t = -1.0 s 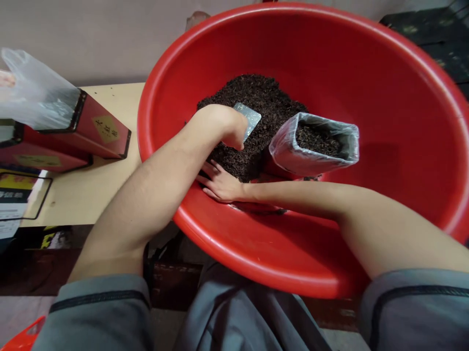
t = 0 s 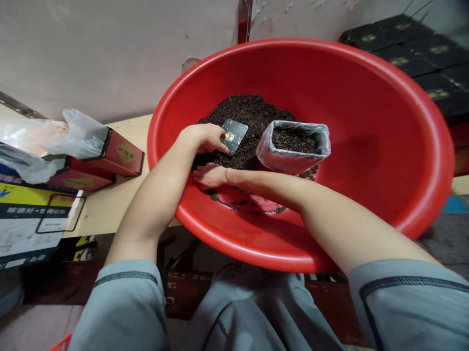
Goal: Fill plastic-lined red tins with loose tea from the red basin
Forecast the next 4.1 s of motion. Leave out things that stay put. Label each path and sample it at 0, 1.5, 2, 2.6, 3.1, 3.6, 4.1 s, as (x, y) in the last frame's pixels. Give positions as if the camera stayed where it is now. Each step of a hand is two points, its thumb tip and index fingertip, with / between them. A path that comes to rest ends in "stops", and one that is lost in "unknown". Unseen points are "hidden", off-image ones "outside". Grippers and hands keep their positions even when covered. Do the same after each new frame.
red tin with plastic liner: (290, 150) (290, 150) (290, 150) (278, 150) stops
left hand: (226, 154)/(225, 143) (217, 115)/(218, 109) (219, 121)/(221, 114) (223, 123)/(225, 115) (224, 125)/(227, 117) (226, 131)/(227, 116) (227, 133)/(228, 120)
right hand: (201, 178)/(198, 181) (277, 125)/(289, 134) (300, 158)/(283, 143) (279, 160)/(274, 123) (280, 161)/(285, 120) (277, 157)/(289, 118) (276, 153)/(296, 114)

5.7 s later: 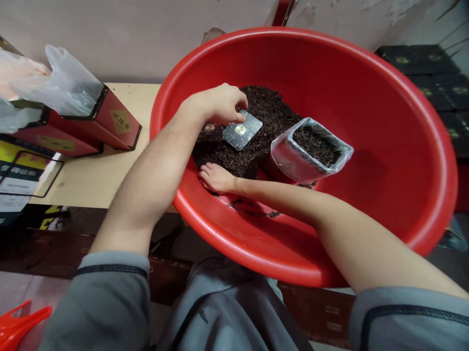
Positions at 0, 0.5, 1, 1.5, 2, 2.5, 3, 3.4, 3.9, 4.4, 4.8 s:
left hand: (240, 123)/(243, 111) (235, 123)/(239, 113) (243, 137)/(246, 129) (254, 180)/(250, 148) (246, 161)/(240, 162) (293, 127)/(296, 121) (329, 115)/(314, 114) (236, 188)/(244, 185) (245, 180)/(239, 176) (296, 145)/(287, 143) (331, 154)/(325, 147)
right hand: (199, 181)/(200, 177) (203, 172)/(206, 171) (323, 94)/(323, 118) (312, 116)/(311, 127) (307, 106)/(300, 122) (309, 117)/(310, 111) (370, 55)/(338, 92) (357, 65)/(335, 94) (350, 75)/(337, 99) (332, 90)/(328, 102) (359, 83)/(346, 100)

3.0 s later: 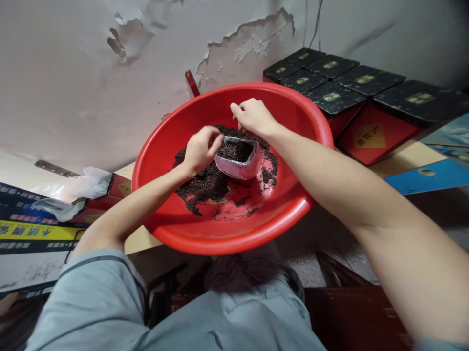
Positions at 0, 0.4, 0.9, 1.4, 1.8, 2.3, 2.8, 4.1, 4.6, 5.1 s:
red tin with plastic liner: (237, 160) (237, 160) (237, 160) (237, 160) (237, 160) (237, 160) (236, 160) (237, 165) (228, 168) (229, 168)
black tin lid with gold emblem: (199, 163) (199, 163) (199, 163) (199, 163) (199, 163) (199, 163) (203, 158) (175, 170) stops
left hand: (221, 140)/(222, 140) (216, 205)/(225, 201) (221, 196)/(217, 195) (222, 161)/(222, 161) (244, 157)/(246, 152) (216, 137)/(222, 136) (210, 170)/(198, 154) (222, 138)/(230, 158) (208, 147)/(209, 143) (221, 159)/(226, 145)
right hand: (225, 104)/(232, 121) (217, 113)/(228, 124) (217, 119)/(227, 127) (222, 125)/(228, 129) (235, 114)/(238, 123) (222, 142)/(228, 136) (228, 159)/(227, 137) (235, 138)/(247, 157) (243, 143)/(245, 140) (250, 160)/(243, 117)

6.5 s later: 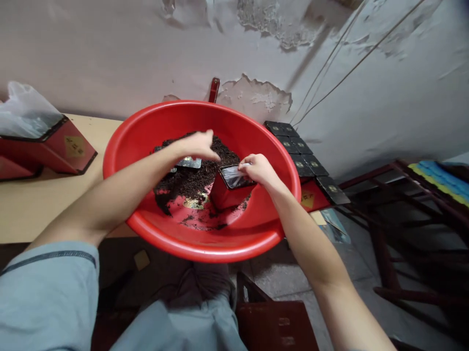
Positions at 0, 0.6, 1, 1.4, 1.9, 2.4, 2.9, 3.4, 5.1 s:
black tin lid with gold emblem: (188, 161) (188, 161) (188, 161) (188, 161) (193, 158) (244, 174) (239, 174) (235, 176) hidden
right hand: (242, 170)/(237, 171) (244, 173)/(233, 174) (242, 174)/(230, 174) (236, 175)/(227, 176) (234, 198)/(231, 183) (245, 194)/(233, 188) (231, 184)/(244, 159) (224, 189)/(239, 162) (327, 188)/(368, 175)

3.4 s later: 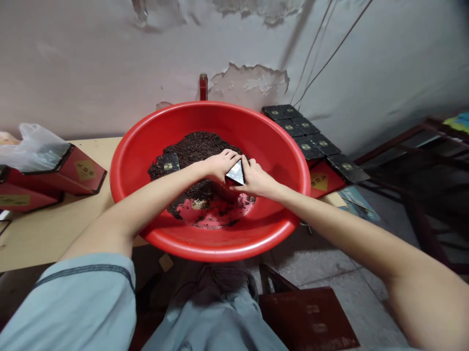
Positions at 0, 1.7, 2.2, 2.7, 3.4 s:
red tin with plastic liner: (75, 171) (75, 171) (75, 171) (66, 190) (217, 191)
left hand: (226, 186)/(241, 157) (315, 219)/(322, 212) unknown
right hand: (229, 186)/(239, 156) (338, 167)/(385, 145) (81, 185)/(63, 173) unknown

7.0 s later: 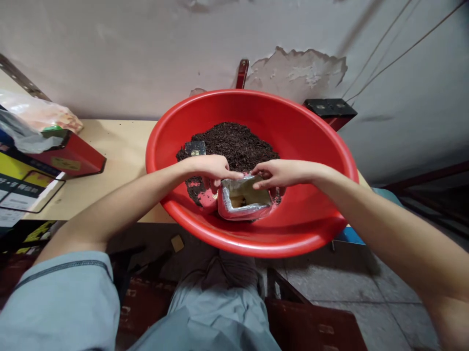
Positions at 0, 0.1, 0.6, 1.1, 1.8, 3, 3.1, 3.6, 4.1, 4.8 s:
red tin with plastic liner: (244, 198) (244, 196) (238, 175) (235, 184) (233, 180) stops
left hand: (235, 183)/(226, 188) (226, 190)/(224, 191) (222, 162)/(226, 164) (221, 167)/(225, 171) (223, 141)/(215, 150) (214, 140)/(209, 138) (213, 142)/(209, 138) (210, 141)/(209, 138) (221, 155)/(227, 136) (231, 159)/(232, 153)
right hand: (254, 185)/(249, 180) (260, 187)/(251, 184) (253, 164)/(250, 162) (255, 171)/(250, 171) (275, 151)/(286, 144) (223, 155)/(222, 145) (225, 154)/(222, 144) (231, 134)/(228, 126) (225, 184)/(214, 174) (232, 181)/(231, 175)

